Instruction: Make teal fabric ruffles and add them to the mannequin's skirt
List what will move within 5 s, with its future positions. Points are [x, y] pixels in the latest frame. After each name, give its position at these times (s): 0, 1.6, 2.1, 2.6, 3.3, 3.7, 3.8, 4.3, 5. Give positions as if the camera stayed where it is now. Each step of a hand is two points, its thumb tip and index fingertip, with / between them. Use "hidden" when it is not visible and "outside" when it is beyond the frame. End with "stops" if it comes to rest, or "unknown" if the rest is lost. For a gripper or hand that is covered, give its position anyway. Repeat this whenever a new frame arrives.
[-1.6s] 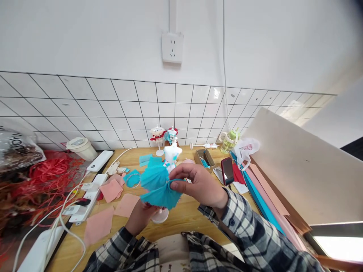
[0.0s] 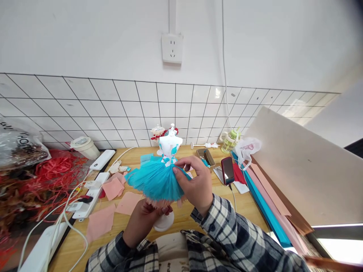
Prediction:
small white mannequin with teal and pink skirt: [162, 176] [149, 173] [162, 173] [174, 172] [188, 172] [183, 177] [183, 177] [181, 180] [181, 180]
left hand: [168, 207]/[168, 213] [160, 202]/[161, 204] unknown
right hand: [177, 168]/[176, 167] [173, 205]/[164, 193] [175, 200]/[172, 190] [172, 195]/[170, 199] [183, 187]/[178, 186] [179, 191]/[176, 196] [179, 191]/[176, 196] [179, 193]/[174, 194] [181, 194]/[177, 199]

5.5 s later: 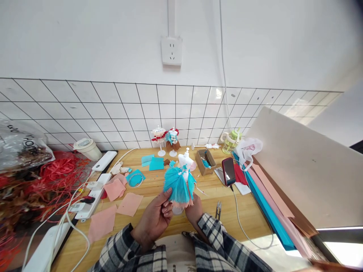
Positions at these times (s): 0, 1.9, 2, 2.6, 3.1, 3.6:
small white mannequin with teal and pink skirt: [180, 183] [177, 180] [179, 181] [173, 175] [171, 167] [163, 157]
left hand: [171, 190]/[165, 199] [170, 195]/[169, 195] [170, 196]/[170, 196] [183, 199]/[182, 196] [183, 193]/[181, 193] [175, 183]/[175, 187]
right hand: [180, 196]/[175, 197] [184, 191]/[183, 192] [184, 190]/[183, 192] [186, 186]/[185, 187] [178, 182]/[177, 179] [181, 181]/[177, 174]

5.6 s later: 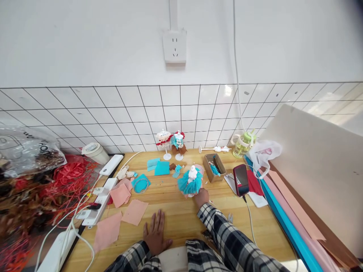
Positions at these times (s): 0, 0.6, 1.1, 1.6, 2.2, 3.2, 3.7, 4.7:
teal fabric piece: [141, 184] [141, 184] [141, 184] [141, 184] [147, 180] [179, 223] [184, 217] [189, 217]
thin grey ring: [141, 185] [141, 185] [141, 185] [141, 185] [148, 179] [169, 215] [153, 195] [149, 197]
left hand: [170, 240]/[164, 214] [169, 236]/[164, 213] [160, 221]/[165, 214] [138, 188]/[139, 184] [148, 184]/[150, 183] [169, 211]/[174, 212] [164, 206]/[166, 201] [177, 234]/[184, 231]
right hand: [193, 190]/[195, 190] [187, 188]/[189, 191] [194, 201]/[191, 198] [207, 234]/[203, 233] [207, 235]/[202, 233] [189, 219]/[184, 222] [188, 215]/[185, 209] [198, 206]/[195, 206]

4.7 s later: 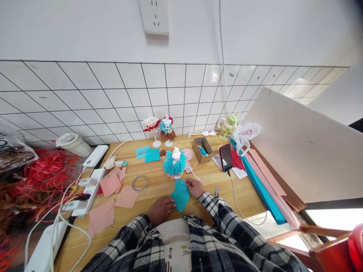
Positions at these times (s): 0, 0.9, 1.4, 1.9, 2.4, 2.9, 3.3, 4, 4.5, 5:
teal fabric piece: [180, 195] [176, 200] [173, 203] [175, 205] [175, 206] [175, 204] [175, 203] [177, 202] [176, 200] [176, 199]
left hand: [170, 210]/[176, 207] [172, 224]/[177, 207] [169, 214]/[171, 197] [168, 219]/[172, 214] [171, 216]/[174, 216] [169, 211]/[171, 199] [168, 203]/[170, 191] [172, 209]/[174, 206] [174, 206]/[174, 203] [172, 198]/[175, 195]
right hand: [188, 185]/[186, 185] [181, 214]/[180, 213] [179, 201]/[177, 200] [176, 200]/[179, 199] [178, 220]/[175, 205] [180, 210]/[177, 205] [180, 201]/[180, 197] [181, 204]/[181, 194] [180, 205]/[179, 202] [180, 198]/[180, 198]

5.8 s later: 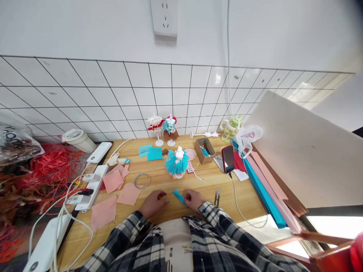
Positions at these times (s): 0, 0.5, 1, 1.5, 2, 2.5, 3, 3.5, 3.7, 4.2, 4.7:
teal fabric piece: [180, 198] [169, 201] [175, 201] [164, 189] [159, 188] [148, 216] [144, 183] [149, 159] [143, 166] [146, 172] [149, 172]
dark metal thread snips: [217, 197] [217, 197] [217, 197] [217, 197] [217, 197] [218, 196] [218, 195] [193, 187] [171, 181] [172, 185] [172, 185]
left hand: [169, 201]/[168, 196] [175, 198]/[173, 205] [178, 206]/[178, 207] [171, 193]/[172, 195] [167, 193]/[165, 194] [146, 205]/[155, 203] [152, 187]/[149, 184] [157, 163]/[154, 160] [156, 166]/[154, 164] [158, 174]/[156, 170] [160, 175]/[157, 172]
right hand: [184, 201]/[184, 201] [173, 205]/[172, 189] [173, 188]/[173, 189] [168, 200]/[172, 197] [178, 198]/[179, 196] [209, 193]/[213, 190] [218, 200]/[220, 197] [184, 183]/[184, 184] [178, 181]/[174, 194] [176, 186]/[176, 199] [175, 185]/[177, 199]

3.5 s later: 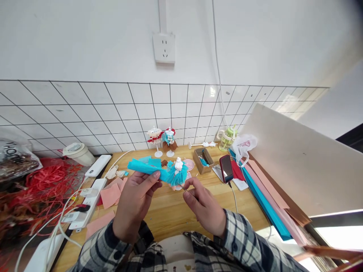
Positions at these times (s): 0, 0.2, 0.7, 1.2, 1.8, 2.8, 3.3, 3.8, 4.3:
teal fabric piece: [151, 170] [146, 177] [149, 182] [151, 182] [151, 182] [150, 184] [149, 183] [155, 185] [155, 185]
dark metal thread snips: [195, 199] [171, 192] [172, 196] [172, 195] [172, 195] [172, 195] [171, 197] [172, 202] [172, 202]
left hand: [159, 174]/[155, 171] [158, 177]/[156, 174] [160, 184]/[157, 180] [162, 185]/[159, 183] [162, 185]/[159, 181] [163, 186]/[159, 182] [160, 185]/[157, 181] [165, 190]/[162, 186] [165, 190]/[162, 186]
right hand: [184, 193]/[184, 194] [178, 191]/[175, 205] [177, 195]/[177, 209] [176, 195]/[178, 209] [173, 194]/[179, 209] [174, 195]/[178, 210] [175, 197]/[178, 213] [173, 201]/[180, 216] [173, 202]/[182, 216]

